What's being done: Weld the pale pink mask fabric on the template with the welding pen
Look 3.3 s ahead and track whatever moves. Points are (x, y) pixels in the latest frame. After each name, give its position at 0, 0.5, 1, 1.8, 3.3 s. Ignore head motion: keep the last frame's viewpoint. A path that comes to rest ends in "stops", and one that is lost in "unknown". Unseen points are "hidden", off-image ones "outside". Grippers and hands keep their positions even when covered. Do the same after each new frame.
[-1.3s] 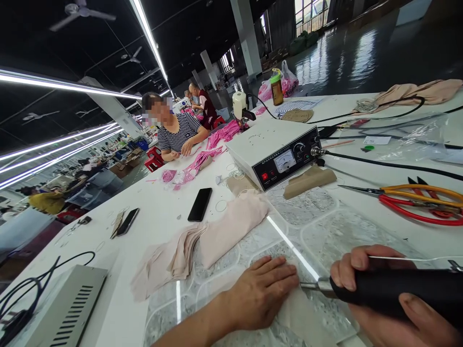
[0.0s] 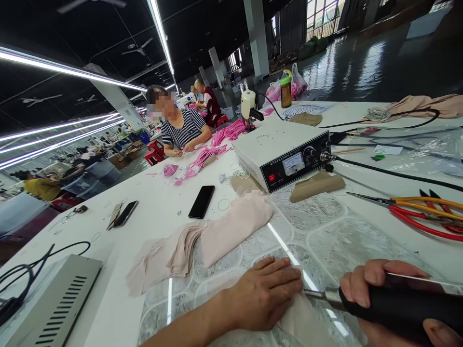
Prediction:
black welding pen with metal tip: (389, 305) (383, 294) (378, 284) (372, 281) hidden

